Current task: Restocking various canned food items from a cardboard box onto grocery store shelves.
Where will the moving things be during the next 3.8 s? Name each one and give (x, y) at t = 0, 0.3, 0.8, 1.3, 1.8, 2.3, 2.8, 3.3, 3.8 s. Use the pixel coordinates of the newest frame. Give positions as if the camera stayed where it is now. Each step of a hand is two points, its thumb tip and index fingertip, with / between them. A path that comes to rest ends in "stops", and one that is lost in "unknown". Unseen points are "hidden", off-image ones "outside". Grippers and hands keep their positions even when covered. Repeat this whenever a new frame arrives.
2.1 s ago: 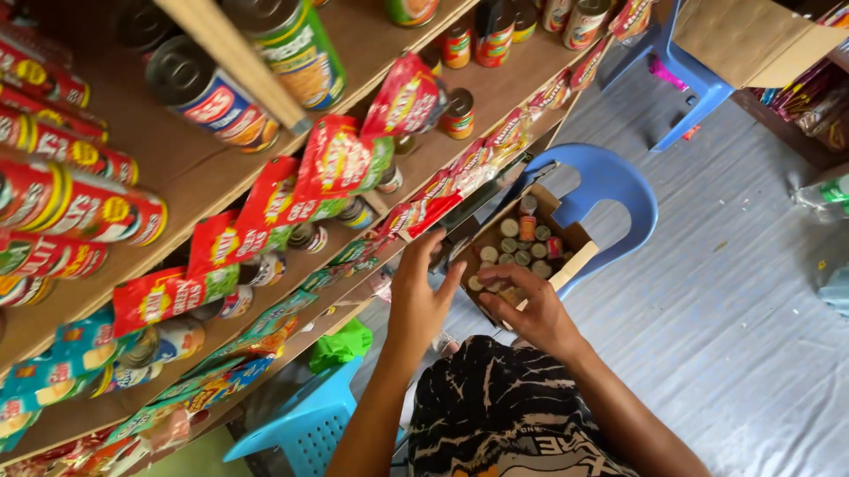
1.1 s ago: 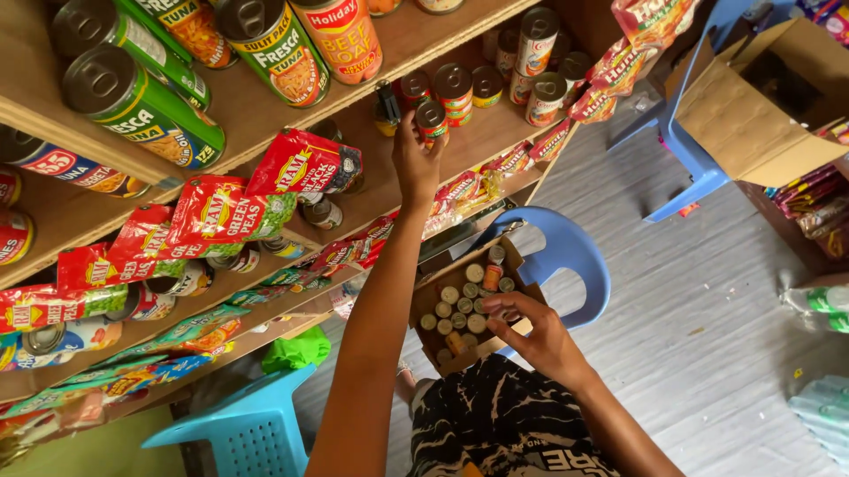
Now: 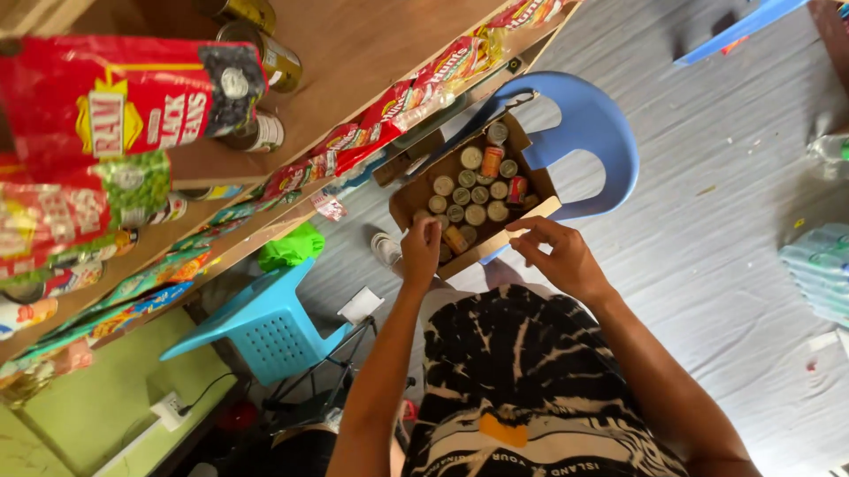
white Century tuna can: (422, 217) (427, 224) (438, 237) (453, 254) (465, 232) (508, 158) outside hidden hidden
left hand: (439, 224)/(435, 221) (431, 229)/(428, 214) (429, 225)/(428, 221) (429, 256)/(436, 236) (462, 283)/(435, 239) (537, 213)/(508, 151) outside outside outside
right hand: (513, 246)/(509, 230) (509, 250)/(504, 233) (523, 280)/(519, 268) (471, 291)/(469, 240) (494, 268)/(477, 231) (587, 245)/(574, 186) (600, 266)/(584, 223) (600, 271)/(583, 233) (590, 268)/(571, 233)

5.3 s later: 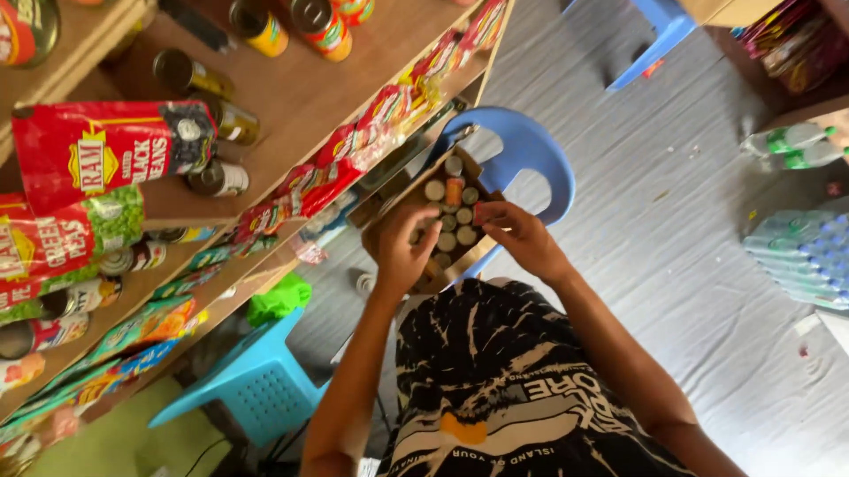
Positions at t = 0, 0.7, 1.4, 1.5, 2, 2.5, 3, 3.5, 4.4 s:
yellow San Marino tuna can: (441, 267) (441, 267) (419, 243) (416, 236) (427, 239) (454, 222) (440, 220) (441, 220) (366, 178)
left hand: (436, 224)/(431, 210) (423, 245)/(427, 229) (416, 253)/(410, 227) (415, 246)/(405, 220) (403, 258)/(394, 228) (437, 251)/(410, 208) (422, 248)/(394, 212) (440, 254)/(407, 209) (382, 198)/(318, 165)
right hand: (485, 229)/(479, 211) (480, 250)/(474, 230) (494, 266)/(486, 252) (484, 259)/(476, 243) (446, 259)/(438, 217) (471, 236)/(461, 229) (461, 240)/(447, 230) (465, 244)/(445, 220) (458, 241)/(440, 232)

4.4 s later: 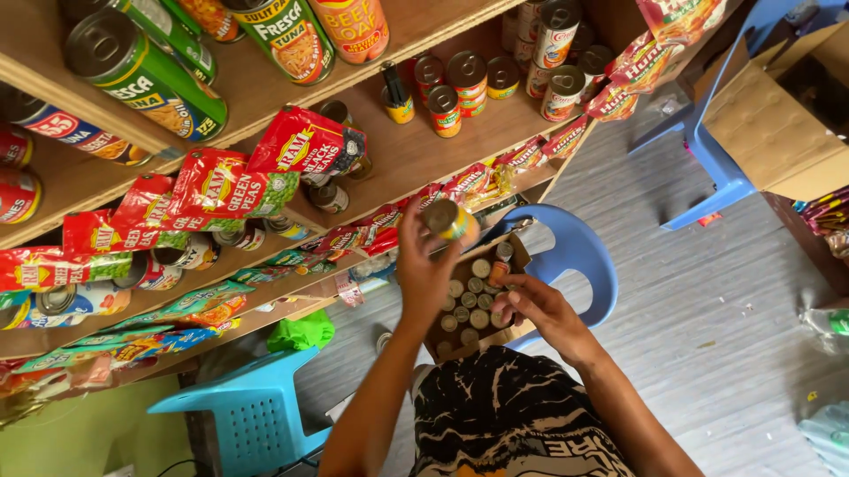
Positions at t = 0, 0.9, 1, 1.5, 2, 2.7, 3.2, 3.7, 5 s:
yellow San Marino tuna can: (451, 223) (394, 115) (396, 117) (402, 120) (416, 140) stops
yellow San Marino tuna can: (398, 105) (398, 105) (398, 105) (398, 105) (398, 105) (399, 169) (389, 147) hidden (387, 155)
left hand: (462, 240)/(422, 201) (383, 91)/(375, 84) (387, 92)/(375, 84) (401, 105)/(389, 91) (409, 121)/(407, 122) (407, 167)/(387, 126) (394, 153)/(375, 125) (424, 157)/(410, 111) (392, 159)/(383, 115)
right hand: (513, 294)/(496, 285) (521, 311)/(507, 298) stops

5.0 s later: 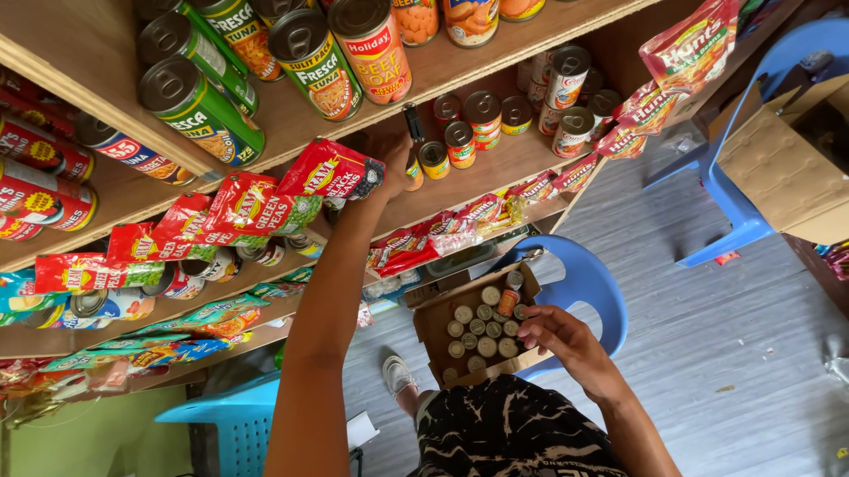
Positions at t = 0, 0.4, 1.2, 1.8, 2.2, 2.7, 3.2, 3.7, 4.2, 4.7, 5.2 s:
orange Holiday beef loaf can: hidden hidden hidden (464, 343) (462, 329) (496, 332) (473, 318) (389, 32) outside outside outside
left hand: (417, 176)/(411, 136) (416, 180)/(414, 137) (463, 320)/(461, 318) (475, 347)/(456, 335) (462, 336)/(452, 321) (484, 346)/(484, 316) (483, 349)/(457, 300) (398, 362)/(372, 310) (353, 370)/(337, 333) stops
right hand: (536, 330)/(523, 314) (536, 328)/(523, 313) (534, 340)/(533, 330) (538, 372)/(537, 361) (528, 359)/(526, 350) (512, 350)/(514, 308) (475, 348)/(486, 292) (357, 117)/outside outside outside outside

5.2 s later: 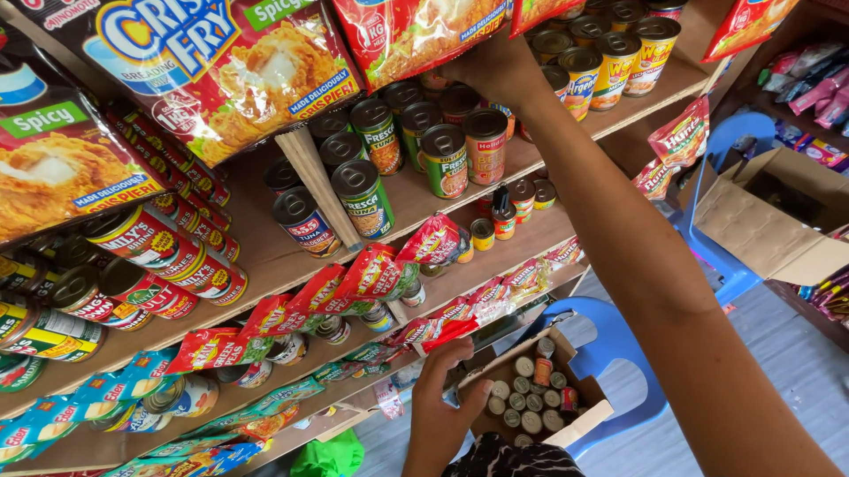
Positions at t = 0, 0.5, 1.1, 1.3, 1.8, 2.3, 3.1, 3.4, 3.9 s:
orange Holiday beef loaf can: (543, 371) (543, 371) (543, 371) (543, 371) (543, 371) (532, 367) (559, 390) (549, 401) (544, 298)
left hand: (487, 382)/(468, 349) (495, 380)/(477, 347) (541, 383)/(536, 359) (539, 385)/(540, 368) (544, 386)/(544, 371) (541, 357)/(545, 345) (576, 386)/(567, 345) (562, 412)/(554, 364) (514, 403)/(486, 356)
right hand: (439, 74)/(441, 47) (472, 83)/(476, 53) (580, 376)/(572, 364) (584, 401)/(576, 387) (602, 384)/(596, 371) (596, 409)/(590, 401) (575, 388)/(584, 363) (555, 398)/(548, 372) (554, 324)/(564, 271)

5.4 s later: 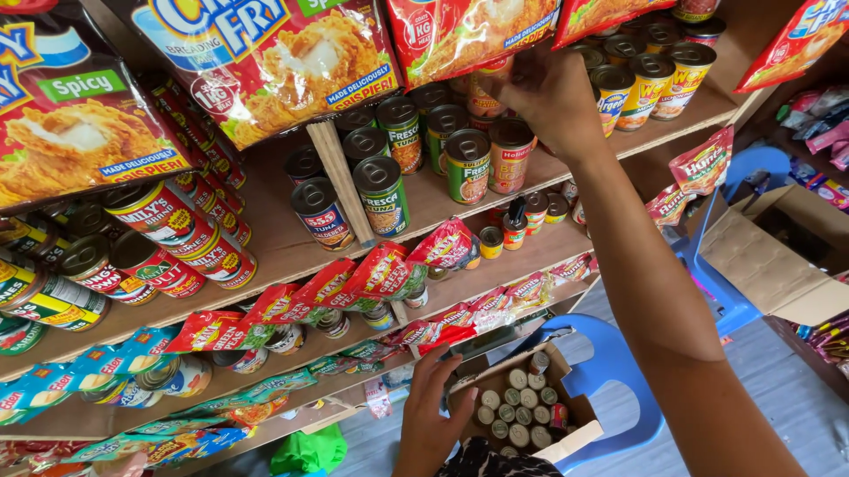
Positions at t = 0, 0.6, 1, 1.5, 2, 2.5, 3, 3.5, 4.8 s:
white can with silver pull-tab lid: (540, 362) (540, 362) (540, 362) (540, 362) (540, 362) (540, 362) (528, 354) (534, 359) (605, 206)
left hand: (473, 393)/(457, 360) (473, 391)/(458, 358) (476, 391)/(458, 355) (522, 401)/(513, 363) (533, 393)/(523, 367) (525, 387)/(515, 365) (508, 428)/(500, 404) (521, 401)/(514, 379) (562, 343)/(545, 316)
right hand: (485, 83)/(499, 81) (501, 92)/(510, 63) (533, 331)/(537, 289) (537, 417)/(532, 381) (548, 407)/(547, 403) (524, 370)/(537, 349) (522, 357)/(535, 338) (537, 367)/(544, 345) (602, 215)/(628, 189)

